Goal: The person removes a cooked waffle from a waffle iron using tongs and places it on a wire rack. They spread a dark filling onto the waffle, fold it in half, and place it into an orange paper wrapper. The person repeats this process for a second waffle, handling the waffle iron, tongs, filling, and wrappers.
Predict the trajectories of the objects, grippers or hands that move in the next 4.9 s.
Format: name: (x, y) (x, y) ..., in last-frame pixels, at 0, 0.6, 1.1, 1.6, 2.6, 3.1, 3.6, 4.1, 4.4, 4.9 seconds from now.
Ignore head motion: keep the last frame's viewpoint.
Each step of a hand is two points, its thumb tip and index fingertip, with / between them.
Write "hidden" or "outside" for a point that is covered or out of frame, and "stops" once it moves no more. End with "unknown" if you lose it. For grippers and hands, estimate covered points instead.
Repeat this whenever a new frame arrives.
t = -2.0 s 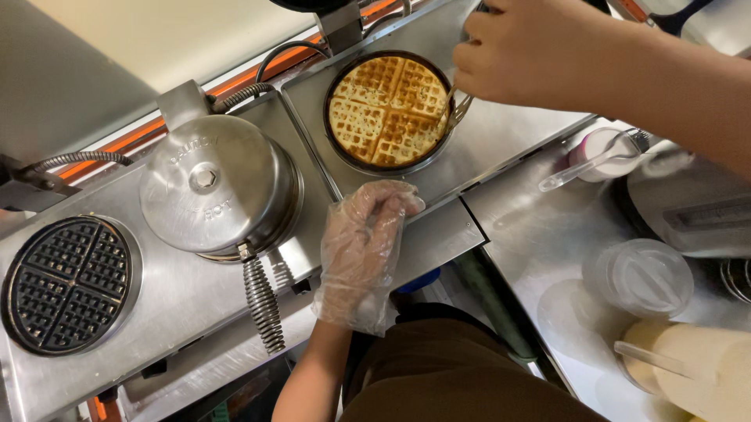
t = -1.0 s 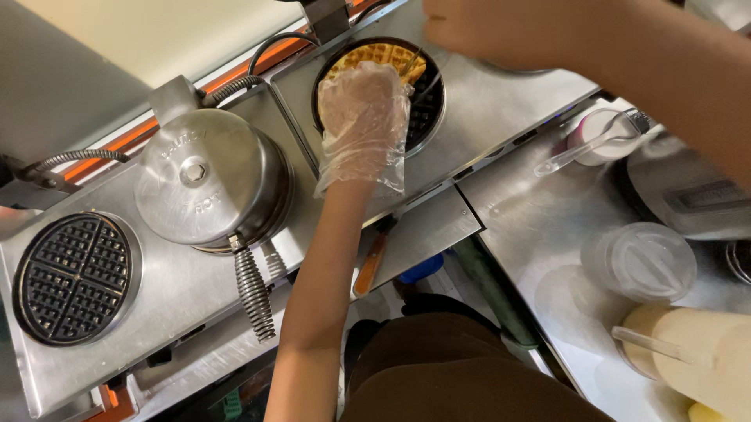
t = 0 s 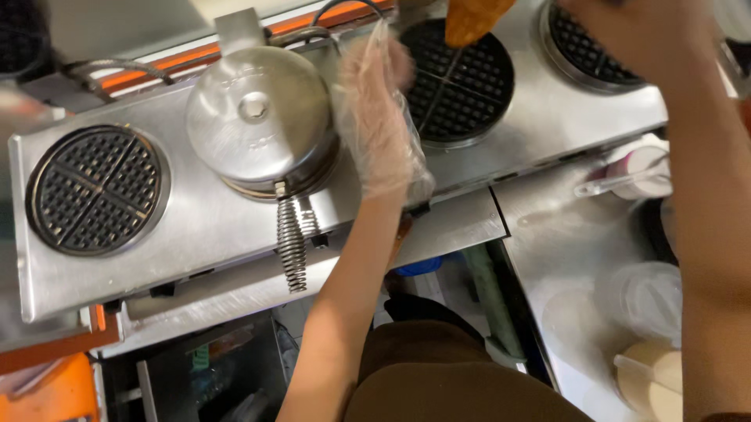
round waffle: (342, 176) (157, 394) outside outside outside outside outside outside outside outside
metal tongs: (411, 164) (266, 356) outside outside outside outside outside outside outside outside
left hand: (381, 53)/(398, 33) outside/(139, 347) outside outside outside outside outside outside outside outside

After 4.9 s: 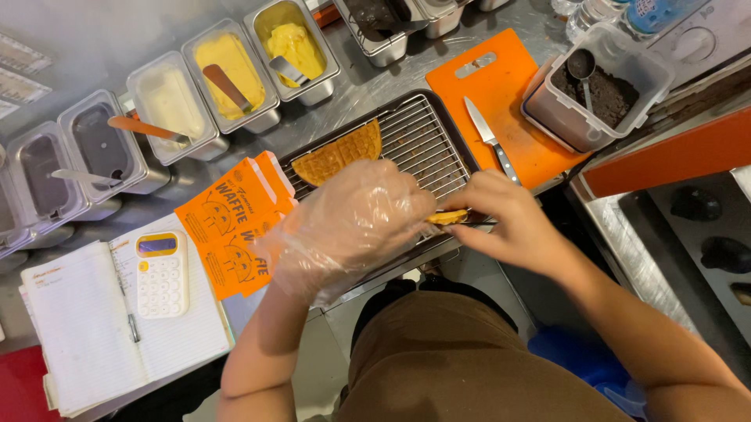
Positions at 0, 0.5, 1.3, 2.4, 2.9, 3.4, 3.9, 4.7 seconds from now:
round waffle: (444, 217) (429, 164) (520, 124) (478, 149) (448, 162) (413, 168) (449, 145) (422, 157)
folded half-moon waffle: (339, 154) (339, 154) (342, 160) (309, 165) (300, 155) stops
metal tongs: (475, 219) (476, 191) (546, 151) (534, 165) (510, 171) (457, 184) (513, 150) (469, 180)
orange paper waffle wrapper: (243, 256) (243, 256) (243, 256) (265, 259) (255, 266) stops
left hand: (426, 225)/(424, 204) (270, 193)/(264, 179) (325, 169)/(314, 158) (297, 178)/(274, 173) (288, 166)/(280, 156) (378, 151)/(380, 138) (383, 167)/(374, 138) (293, 188)/(290, 170)
right hand: (458, 230)/(451, 204) (482, 201)/(489, 191) (539, 175)/(558, 168) (529, 175)/(544, 169) (504, 184)/(514, 172) (467, 207)/(469, 190) (511, 158)/(516, 143) (481, 188)/(486, 186)

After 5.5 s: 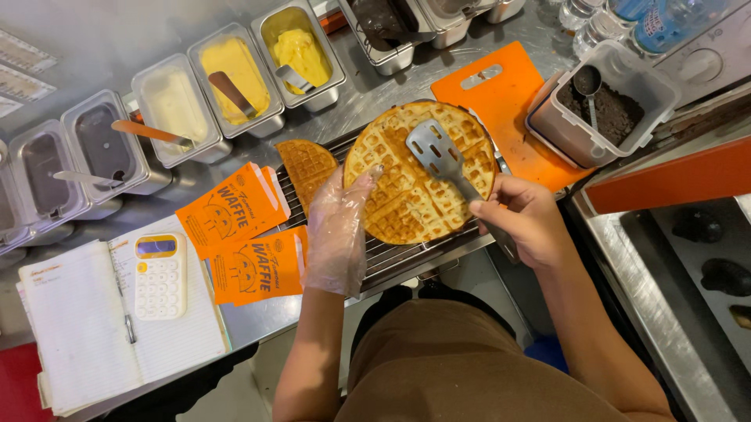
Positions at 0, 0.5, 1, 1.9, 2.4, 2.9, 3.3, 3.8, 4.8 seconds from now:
round waffle: (419, 172) (616, 58) (573, 60) (415, 193) (400, 177) (398, 179) (419, 194) (395, 197) (399, 196)
metal tongs: (467, 191) (594, 111) (569, 118) (469, 209) (483, 217) (496, 250) (527, 220) (506, 196) (495, 237)
left hand: (374, 172)/(376, 156) (328, 175)/(326, 160) (287, 190)/(290, 177) (391, 188)/(376, 159) (432, 161)/(424, 129) (428, 163)/(421, 131) (387, 153)/(376, 156) (432, 173)/(427, 141) (393, 175)/(367, 159)
right hand: (476, 207)/(483, 207) (584, 150)/(592, 151) (552, 154)/(562, 147) (480, 229)/(480, 216) (500, 233)/(496, 216) (502, 263)/(500, 248) (525, 246)/(530, 229) (503, 221)/(512, 206) (503, 261)/(505, 244)

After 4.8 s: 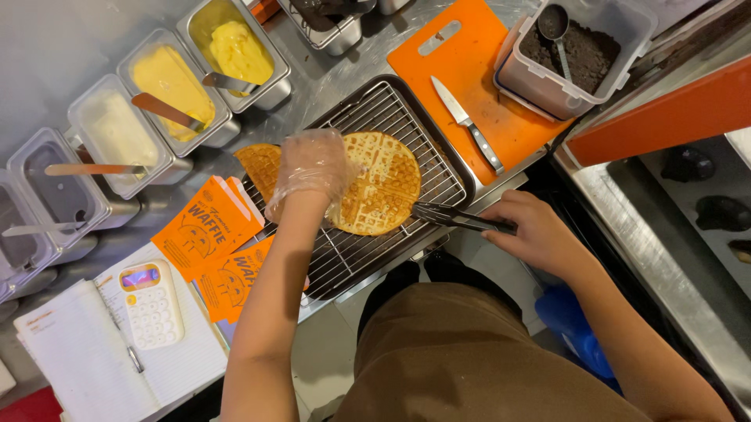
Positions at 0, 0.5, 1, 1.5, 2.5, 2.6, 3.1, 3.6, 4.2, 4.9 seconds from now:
round waffle: (371, 183) (386, 149) (537, 43) (367, 202) (328, 209) (321, 206) (320, 104) (309, 81) (309, 75) (382, 168)
metal tongs: (469, 219) (494, 152) (567, 89) (396, 207) (485, 98) stops
chocolate-coated spreading spatula: (358, 7) (358, 7) (358, 7) (358, 7) (333, 10) (325, 2) outside outside outside (459, 184)
left hand: (361, 162)/(332, 149) (368, 139)/(379, 129) (313, 193)/(312, 171) (324, 214)/(348, 185) (302, 221)/(312, 200) (290, 217)/(305, 198) (259, 116)/(293, 95) (251, 87)/(288, 58) (250, 72)/(287, 47) (325, 135)/(336, 134)
right hand: (486, 237)/(487, 219) (517, 180)/(520, 140) (553, 112)/(556, 101) (415, 216)/(426, 189) (367, 15)/(361, 5) (356, 8)/outside outside/(400, 2) outside (415, 2)/(406, 9) (498, 202)/(491, 185)

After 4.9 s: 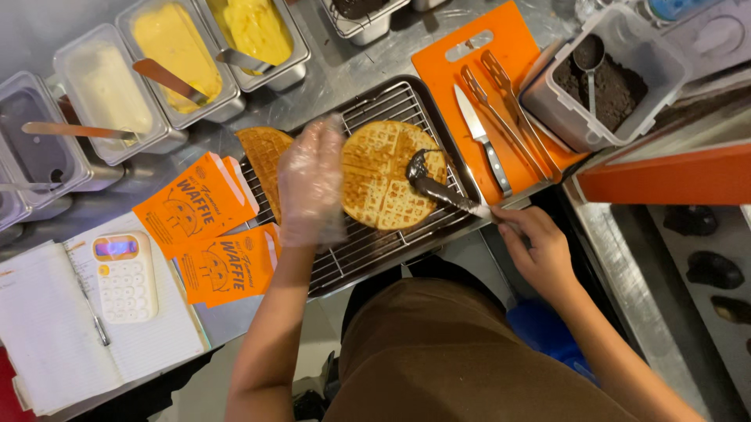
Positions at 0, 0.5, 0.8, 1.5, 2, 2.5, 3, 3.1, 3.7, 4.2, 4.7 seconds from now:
chocolate-coated spreading spatula: (467, 204) (455, 177) (443, 217) (473, 184) (485, 195) (453, 176) (454, 178) (457, 182) (461, 165) (450, 191) (435, 230)
left hand: (333, 134)/(344, 132) (377, 154)/(377, 122) (377, 155)/(376, 121) (375, 154)/(374, 121) stops
right hand: (501, 224)/(496, 207) (484, 198)/(469, 182) (475, 227)/(462, 209) (502, 215)/(490, 195) (515, 219)/(503, 201) (480, 194)/(471, 179) (486, 190)/(477, 177) (490, 190)/(481, 181) (494, 173)/(484, 175) (483, 204)/(472, 189) (475, 242)/(457, 224)

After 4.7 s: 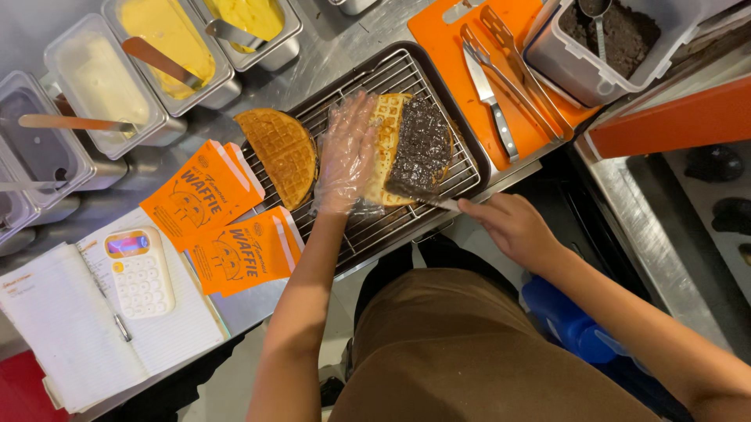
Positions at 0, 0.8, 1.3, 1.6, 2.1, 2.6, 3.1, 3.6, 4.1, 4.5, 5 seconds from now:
round waffle: (395, 150) (393, 150) (391, 147) (389, 147) (390, 156) (391, 154) (416, 146) stops
chocolate-coated spreading spatula: (440, 202) (445, 195) (466, 205) (484, 185) (494, 191) (490, 193) (502, 186) outside hidden hidden hidden
left hand: (371, 131)/(371, 97) (371, 129)/(372, 97) (370, 130)/(368, 95) (373, 129)/(370, 92) (383, 148)/(343, 123) (385, 138)/(362, 116) (429, 160)/(429, 121) (415, 143)/(403, 109) (283, 223)/(340, 179) (349, 242)/(416, 215) (348, 316)/(404, 283)
right hand: (482, 216)/(463, 198) (482, 218)/(467, 197) (508, 236)/(495, 213) (514, 221)/(504, 198) (524, 223)/(515, 203) (519, 223)/(511, 204) (536, 219)/(527, 198) outside (379, 107)/(375, 95) (457, 183)/(454, 190) (448, 290)/(448, 296)

